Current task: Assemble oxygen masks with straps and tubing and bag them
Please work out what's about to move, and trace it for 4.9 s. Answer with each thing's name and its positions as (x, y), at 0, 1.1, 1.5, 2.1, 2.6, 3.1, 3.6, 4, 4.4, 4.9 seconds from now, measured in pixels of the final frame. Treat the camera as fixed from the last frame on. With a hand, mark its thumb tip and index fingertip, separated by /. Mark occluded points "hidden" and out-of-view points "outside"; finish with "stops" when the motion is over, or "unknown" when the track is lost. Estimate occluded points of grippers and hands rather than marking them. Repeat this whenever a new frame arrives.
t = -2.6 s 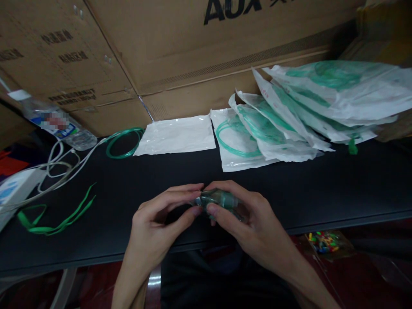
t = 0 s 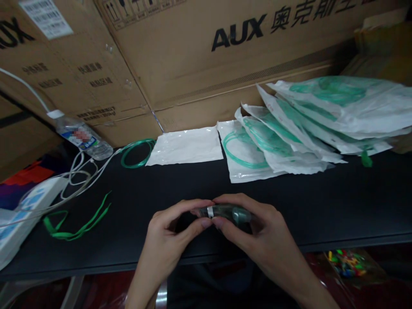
clear green oxygen mask: (223, 213) (219, 208) (217, 201) (219, 215) (221, 214) (223, 207) (225, 219) (226, 214) (225, 211) (231, 216)
left hand: (209, 219)/(209, 205) (209, 202)/(213, 192) (206, 201)/(207, 187) (211, 202)/(211, 192) (211, 201)/(212, 190) (215, 201)/(212, 191) (212, 208)/(212, 201) (217, 203)/(213, 195) (221, 201)/(214, 193) (217, 206)/(213, 197)
right hand: (215, 219)/(211, 208) (222, 219)/(209, 203) (226, 209)/(223, 194) (221, 214)/(214, 215) (223, 209)/(216, 207) (227, 209)/(215, 203) (224, 215)/(215, 209) (227, 208)/(212, 207) (223, 203)/(209, 202) (229, 205)/(214, 208)

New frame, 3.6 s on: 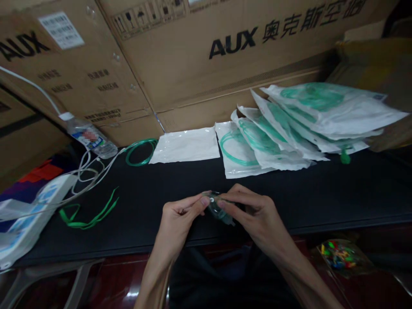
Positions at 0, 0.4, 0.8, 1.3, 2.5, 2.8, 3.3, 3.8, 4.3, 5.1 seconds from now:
clear green oxygen mask: (219, 208) (220, 202) (219, 200) (224, 205) (224, 199) (225, 203) (231, 203) (233, 203) (230, 203) (219, 183)
left hand: (208, 199)/(209, 194) (212, 194)/(210, 188) (215, 192)/(211, 187) (213, 196)/(210, 191) (214, 186)/(212, 188) (208, 192)/(210, 193) (222, 204)/(219, 196) (214, 191)/(220, 199) (214, 191)/(215, 206) (215, 199)/(218, 197)
right hand: (218, 203)/(211, 198) (219, 195)/(208, 196) (216, 192)/(206, 193) (221, 194)/(210, 198) (216, 207)/(216, 182) (216, 208)/(209, 191) (218, 204)/(216, 199) (217, 205)/(216, 192) (216, 204)/(212, 191) (236, 198)/(230, 186)

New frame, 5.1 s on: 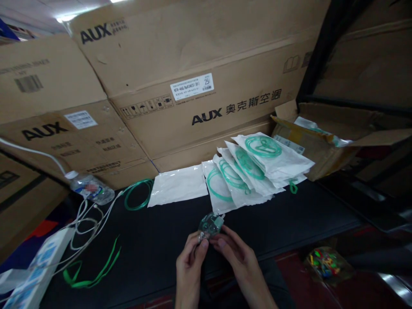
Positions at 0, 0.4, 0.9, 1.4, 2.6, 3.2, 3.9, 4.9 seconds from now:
clear green oxygen mask: (210, 226) (217, 231) (216, 231) (218, 232) (212, 222) (214, 223) (214, 224) (213, 227)
green elastic strap: (92, 282) (92, 282) (92, 282) (92, 282) (150, 235) (171, 226) (169, 227) (171, 235)
left hand: (208, 242)/(210, 237) (214, 250)/(217, 248) (210, 247)/(216, 245) (215, 249)/(218, 248) (183, 217)/(185, 211) (205, 230)/(209, 227) (204, 229)/(210, 231) (207, 232)/(205, 215)
right hand: (222, 239)/(219, 225) (214, 243)/(212, 233) (213, 244)/(210, 233) (216, 244)/(212, 229) (215, 223)/(210, 218) (215, 221)/(209, 216) (215, 222)/(211, 221) (211, 229)/(209, 221)

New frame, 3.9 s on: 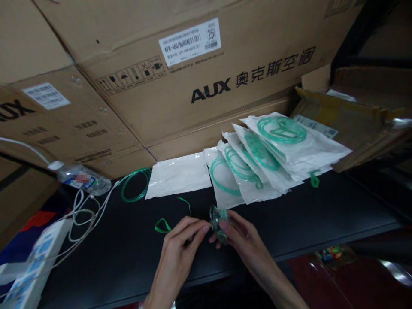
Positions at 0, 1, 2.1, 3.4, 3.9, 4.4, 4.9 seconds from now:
clear green oxygen mask: (219, 224) (217, 226) (209, 233) (210, 233) (219, 225) (224, 227) (232, 228)
green elastic strap: (166, 227) (168, 236) (172, 237) (181, 241) (188, 242) (186, 245) (238, 292)
left hand: (207, 229)/(213, 231) (211, 232)/(208, 211) (204, 239)/(208, 236) (206, 243)/(210, 237) (183, 221)/(184, 219) (190, 197)/(191, 199) (210, 236)/(207, 232)
right hand: (220, 223)/(215, 219) (216, 231)/(212, 219) (234, 229)/(227, 232) (225, 241)/(221, 237) (217, 233)/(215, 225) (225, 235)/(219, 225) (236, 239)/(223, 220)

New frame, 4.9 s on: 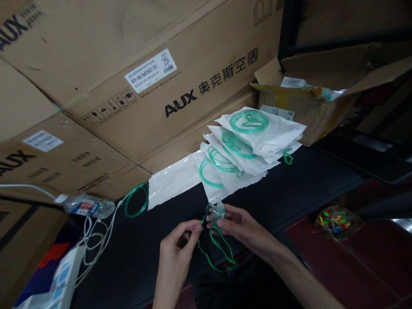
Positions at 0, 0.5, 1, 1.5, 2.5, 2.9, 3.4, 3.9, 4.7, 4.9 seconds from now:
clear green oxygen mask: (215, 215) (215, 215) (214, 216) (214, 222) (209, 215) (211, 220) (202, 227) (203, 224) (202, 219) (206, 220)
green elastic strap: (216, 262) (214, 261) (212, 264) (210, 267) (204, 268) (182, 212) (185, 203) (185, 205) (185, 206) (189, 207)
left hand: (201, 228)/(201, 226) (202, 226)/(204, 231) (200, 227)/(202, 231) (202, 225)/(204, 229) (188, 230)/(191, 226) (167, 217)/(166, 209) (202, 224)/(206, 220) (202, 226)/(206, 224) stops
right hand: (217, 223)/(208, 212) (217, 224)/(208, 212) (216, 226)/(208, 213) (214, 240)/(209, 218) (205, 228)/(204, 211) (207, 229)/(206, 211) (221, 236)/(196, 221) (208, 223)/(204, 223) (223, 233)/(219, 235) (221, 233)/(218, 233)

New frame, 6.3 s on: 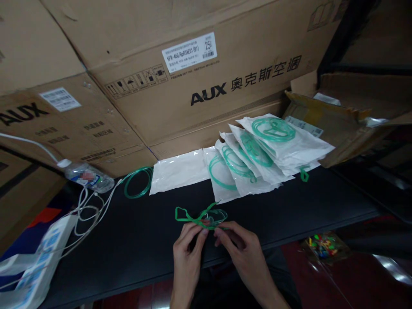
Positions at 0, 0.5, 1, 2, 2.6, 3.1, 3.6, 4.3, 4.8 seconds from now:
clear green oxygen mask: (214, 218) (207, 213) (213, 218) (217, 223) (217, 224) (217, 216) (217, 219) (217, 217) (225, 216)
green elastic strap: (194, 220) (190, 219) (195, 223) (205, 227) (194, 234) (193, 231) (193, 228) (191, 227) (203, 202)
coiled green tubing: (138, 183) (138, 183) (138, 183) (138, 183) (135, 185) (130, 224) (162, 239) (155, 236) (187, 227)
left hand: (206, 230)/(210, 230) (203, 226)/(205, 228) (210, 234)/(211, 229) (206, 236)/(207, 229) (142, 195)/(140, 190) (145, 244)/(149, 240) (160, 233)/(150, 212) (133, 231)/(135, 228) (167, 252)/(158, 235)
right hand: (215, 231)/(212, 232) (222, 230)/(220, 240) (213, 240)/(208, 215) (210, 226)/(208, 206) (208, 228)/(210, 226) (214, 221)/(210, 210) (211, 222)/(209, 213) (212, 219)/(210, 213) (216, 223)/(216, 207)

